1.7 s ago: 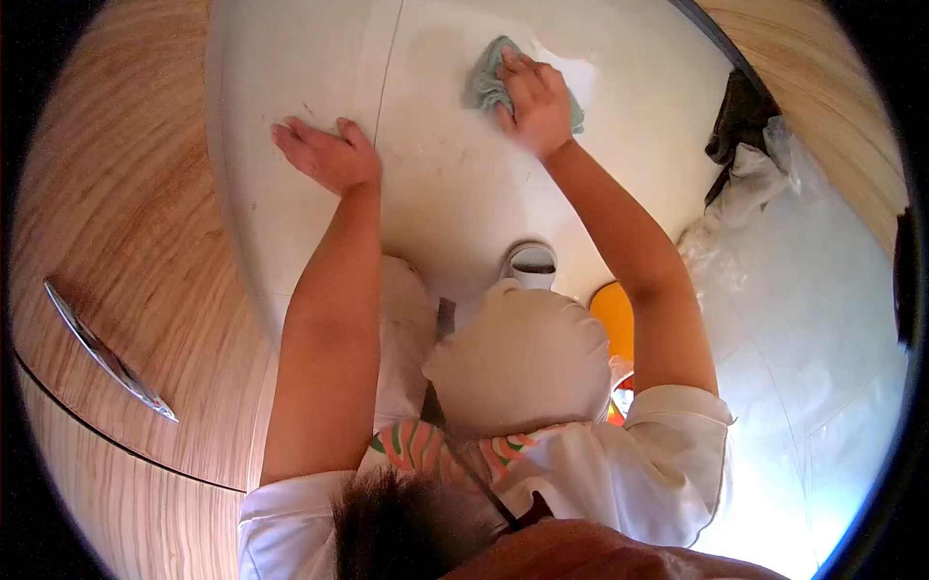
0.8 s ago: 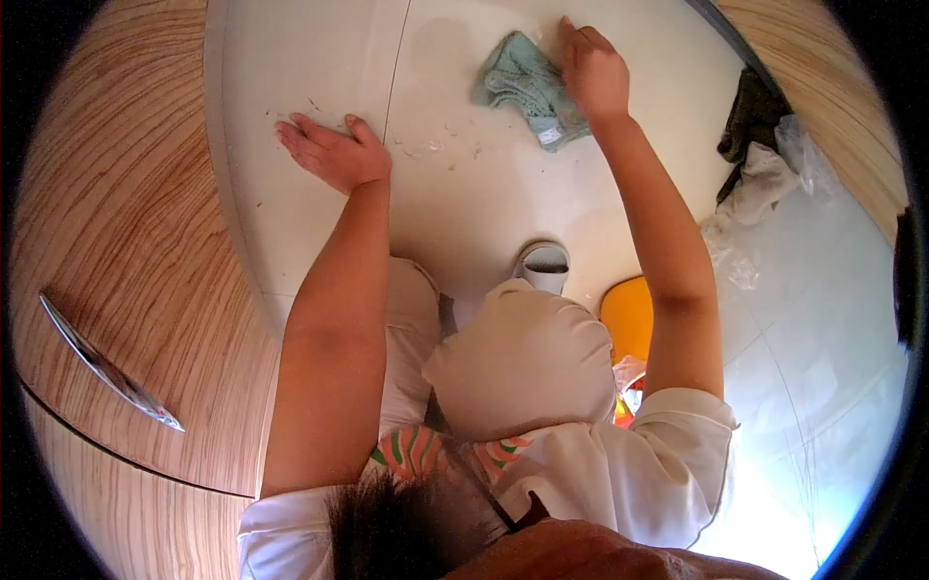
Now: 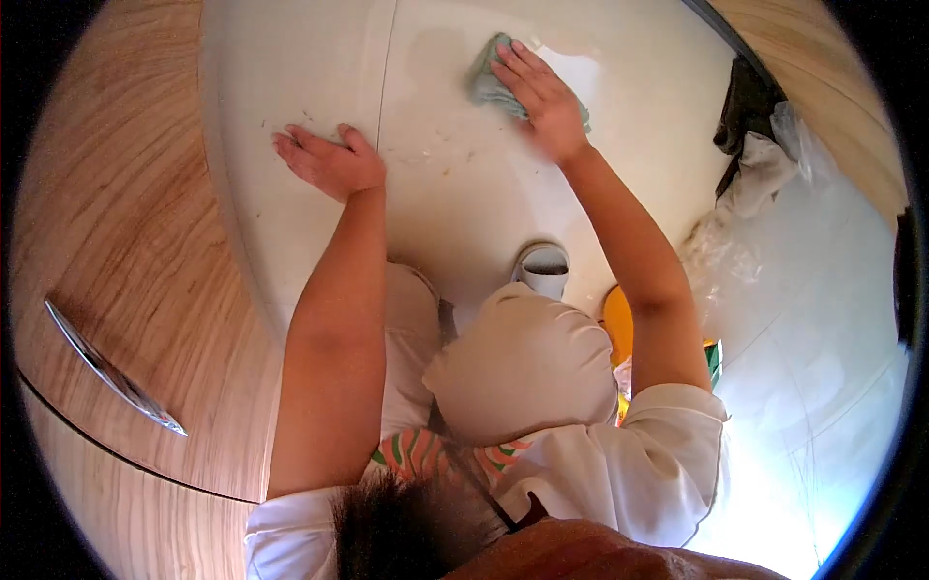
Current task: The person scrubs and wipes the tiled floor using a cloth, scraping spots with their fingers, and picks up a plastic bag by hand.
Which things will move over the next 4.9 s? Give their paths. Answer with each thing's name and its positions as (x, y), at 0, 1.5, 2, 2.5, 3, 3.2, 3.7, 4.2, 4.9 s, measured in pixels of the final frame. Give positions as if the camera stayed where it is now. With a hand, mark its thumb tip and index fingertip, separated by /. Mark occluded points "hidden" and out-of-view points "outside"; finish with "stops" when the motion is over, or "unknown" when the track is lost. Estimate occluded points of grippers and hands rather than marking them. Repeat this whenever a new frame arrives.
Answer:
green cleaning cloth: (511, 83) (541, 102) (541, 102) (532, 90) (469, 56) (418, 116) (626, 50) (594, 141) (402, 213)
left hand: (341, 124)/(288, 127) (342, 126)/(292, 126) (340, 126)/(290, 125) (341, 127)/(291, 125) (343, 127)/(293, 126) (342, 124)/(292, 123) (344, 125)/(295, 123) (348, 125)/(299, 119) (300, 218)/(270, 204)
right hand: (519, 107)/(495, 69) (599, 68)/(594, 46) (592, 68)/(591, 49) (557, 122)/(542, 83) (493, 85)/(480, 42) (436, 128)/(401, 113) (623, 71)/(646, 48) (604, 170)/(612, 146) (405, 226)/(386, 216)

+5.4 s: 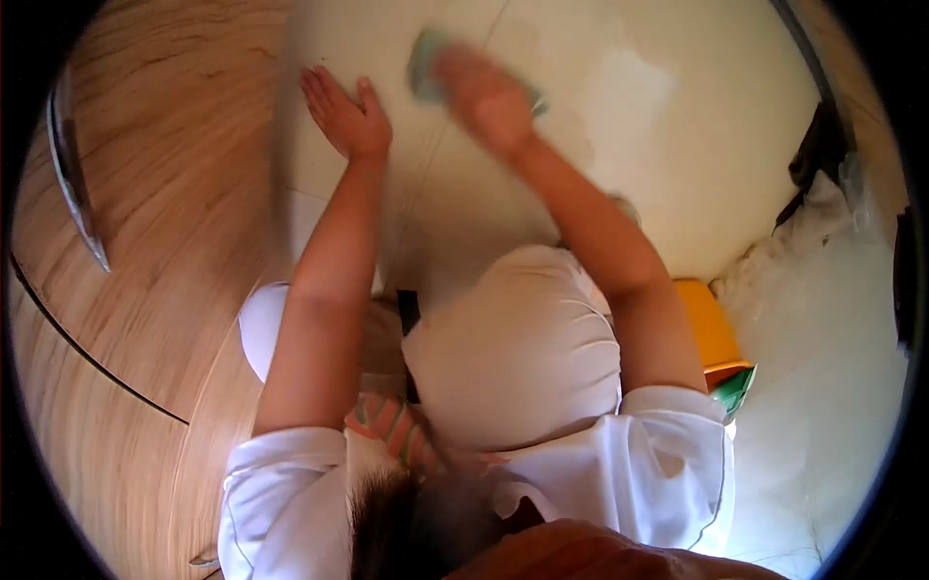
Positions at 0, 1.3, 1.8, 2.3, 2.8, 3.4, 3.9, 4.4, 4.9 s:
green cleaning cloth: (453, 70) (338, 52) outside (338, 97) (344, 70) (397, 90) (473, 98) (508, 155) (700, 286)
left hand: (368, 76)/(316, 64) (326, 102)/(293, 110) (323, 130)/(288, 149) (322, 144)/(289, 152) (318, 144)/(289, 152) (317, 143)/(287, 153) (319, 141)/(288, 152) (321, 134)/(289, 147) unknown
right hand: (457, 83)/(444, 66) (328, 61)/(314, 52) outside (339, 92)/(318, 89) (345, 74)/(323, 72) (403, 104)/(383, 82) (486, 111)/(486, 86) (499, 149)/(483, 134) (704, 301)/(710, 283)

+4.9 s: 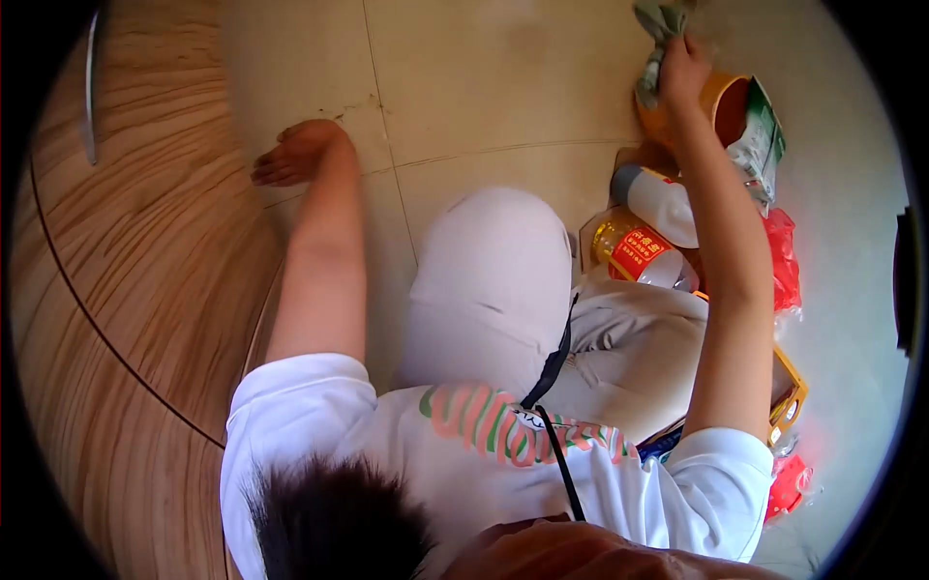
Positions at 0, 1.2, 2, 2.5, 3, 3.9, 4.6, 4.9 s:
green cleaning cloth: (658, 41) (624, 97) (535, 107) (595, 198) (583, 192) (442, 160) (405, 189) (553, 198)
right hand: (668, 36)/(660, 30) (623, 101)/(629, 91) (538, 121)/(541, 102) (590, 208)/(601, 197) (570, 202)/(583, 186) (448, 172)/(447, 151) (412, 199)/(401, 183) (545, 217)/(555, 195)

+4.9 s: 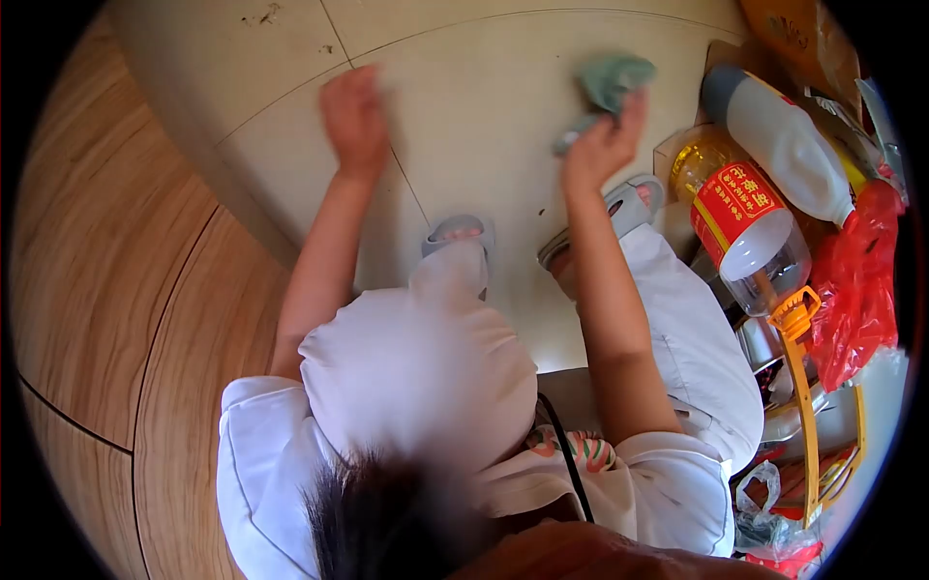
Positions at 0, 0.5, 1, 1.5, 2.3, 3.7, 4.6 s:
green cleaning cloth: (610, 84) (620, 98) (621, 99) (623, 95) outside outside (248, 142)
left hand: (367, 92)/(370, 71) (520, 96)/(556, 73) (530, 92)/(558, 67) (532, 90)/(556, 67) (230, 153)/(250, 156) (244, 151)/(216, 149) (252, 163)/(223, 155)
right hand: (599, 114)/(613, 79) (618, 129)/(625, 96) (622, 129)/(629, 97) (620, 125)/(634, 94) (598, 5)/outside outside (271, 142)/(238, 154)

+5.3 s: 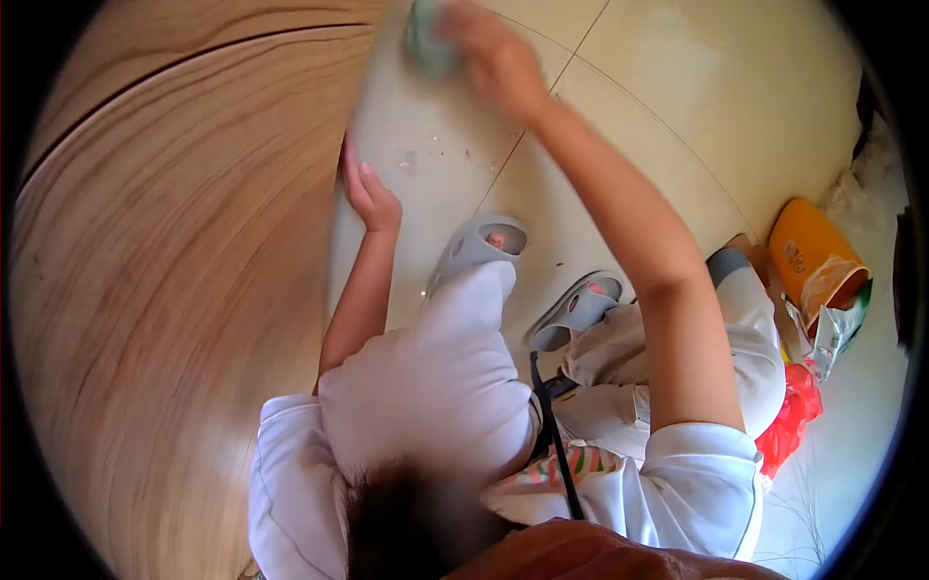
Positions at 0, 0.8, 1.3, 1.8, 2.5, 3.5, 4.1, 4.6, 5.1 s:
green cleaning cloth: (440, 36) (389, 123) (428, 162) (454, 82) (384, 130) (557, 175) (491, 204) (464, 220) (572, 138)
left hand: (367, 164)/(353, 140) (400, 232)/(347, 240) (426, 246)/(351, 232) (426, 234)/(349, 230) (426, 235)/(371, 237) (426, 232)/(372, 238) (428, 235)/(380, 243) (425, 234)/(376, 237) (427, 234)/(377, 235)
right hand: (467, 64)/(444, 46) (404, 106)/(375, 99) (435, 166)/(409, 162) (458, 100)/(444, 90) (385, 134)/(371, 126) (565, 198)/(565, 180) (506, 211)/(496, 198) (469, 219)/(461, 205) (572, 157)/(575, 132)

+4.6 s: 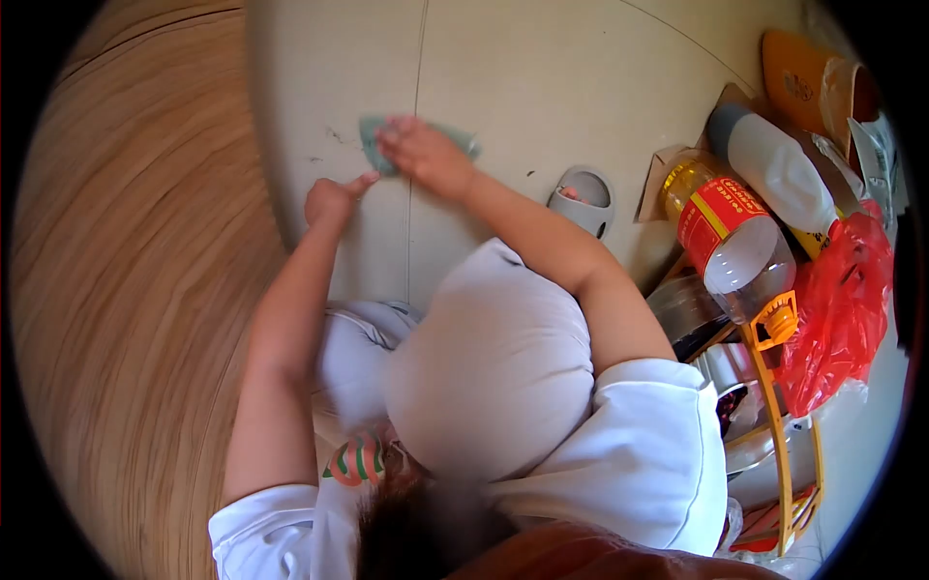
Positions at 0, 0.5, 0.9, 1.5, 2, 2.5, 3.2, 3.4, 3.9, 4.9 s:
green cleaning cloth: (399, 142) (465, 15) (491, 59) (683, 405) (629, 280) (555, 227) (474, 184) (486, 222) (585, 245) (464, 252)
left hand: (377, 178)/(336, 199) (379, 177)/(336, 197) (377, 173)/(332, 191) (380, 179)/(336, 180) (378, 177)/(327, 182) (375, 171)/(324, 196) (371, 171)/(318, 183) (367, 166)/(314, 180) (371, 167)/(326, 199) (372, 167)/(326, 198)
right hand: (405, 141)/(390, 127) (474, 33)/(467, 10) (525, 78)/(512, 45) (709, 421)/(722, 392) (630, 286)/(637, 282) (556, 236)/(559, 224) (472, 191)/(470, 179) (494, 232)/(487, 220) (577, 255)/(585, 246) (461, 258)/(456, 247)

